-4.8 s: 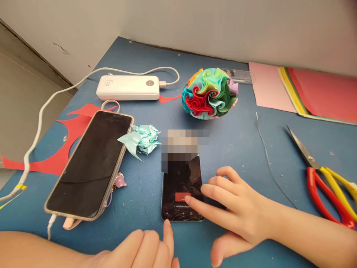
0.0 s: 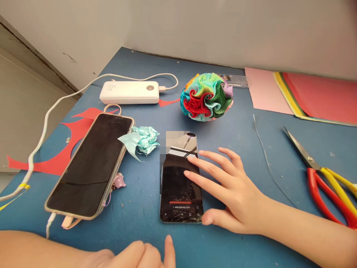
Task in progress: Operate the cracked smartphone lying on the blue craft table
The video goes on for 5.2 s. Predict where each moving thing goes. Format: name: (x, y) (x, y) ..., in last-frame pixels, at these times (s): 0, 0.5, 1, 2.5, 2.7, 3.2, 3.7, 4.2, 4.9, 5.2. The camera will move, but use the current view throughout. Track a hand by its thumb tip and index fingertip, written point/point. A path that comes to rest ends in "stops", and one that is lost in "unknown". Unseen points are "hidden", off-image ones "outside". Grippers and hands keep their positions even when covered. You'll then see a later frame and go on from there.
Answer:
right hand: (200, 222)/(189, 175) (202, 229)/(189, 183) (212, 264)/(193, 203) (209, 259)/(190, 200) (215, 258)/(194, 200) (230, 255)/(203, 206) (228, 226)/(204, 210) (227, 233)/(202, 217) (222, 211)/(201, 193) (211, 195)/(198, 174)

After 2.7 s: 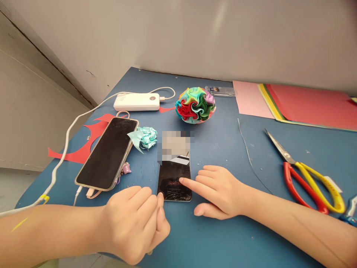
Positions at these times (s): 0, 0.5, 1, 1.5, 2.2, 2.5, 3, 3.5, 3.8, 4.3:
left hand: (160, 206)/(148, 221) (157, 208)/(139, 236) (157, 210)/(140, 239) (157, 209)/(142, 231) (159, 206)/(148, 225) (159, 207)/(166, 197) (161, 172)/(167, 165) stops
right hand: (194, 216)/(183, 181) (204, 210)/(189, 184) (205, 196)/(190, 187) (206, 202)/(188, 192) (202, 186)/(188, 174) (196, 177)/(186, 161) (199, 173)/(187, 161) (199, 174)/(186, 161) (196, 178)/(185, 165) (195, 179)/(184, 167)

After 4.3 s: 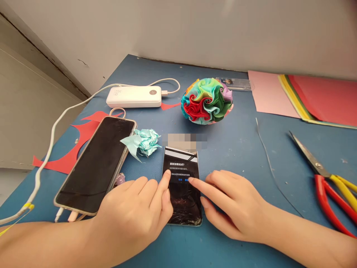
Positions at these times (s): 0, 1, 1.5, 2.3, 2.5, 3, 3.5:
left hand: (166, 189)/(172, 176) (166, 201)/(173, 186) (162, 213)/(168, 204) (166, 192)/(172, 178) (165, 200)/(170, 189) outside outside
right hand: (206, 198)/(192, 182) (206, 197)/(192, 180) (208, 197)/(193, 181) (208, 197)/(193, 182) (210, 197)/(193, 182) (218, 193)/(202, 179) (236, 204)/(222, 192)

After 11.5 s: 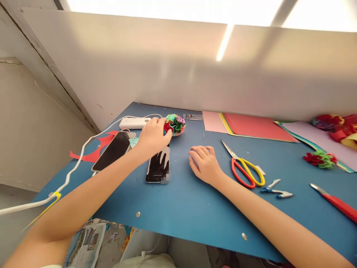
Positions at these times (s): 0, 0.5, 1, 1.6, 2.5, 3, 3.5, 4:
left hand: (169, 130)/(168, 122) (179, 123)/(172, 115) (162, 132)/(164, 133) (142, 178)/(133, 188) (139, 174)/(148, 176) (152, 182)/(154, 177) unknown

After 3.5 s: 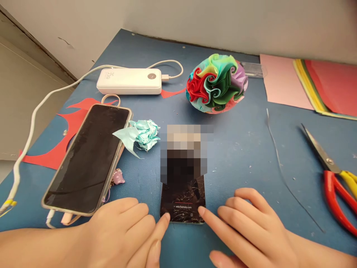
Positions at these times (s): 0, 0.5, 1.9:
right hand: (218, 254)/(204, 214) (227, 266)/(206, 217) (210, 224)/(206, 202)

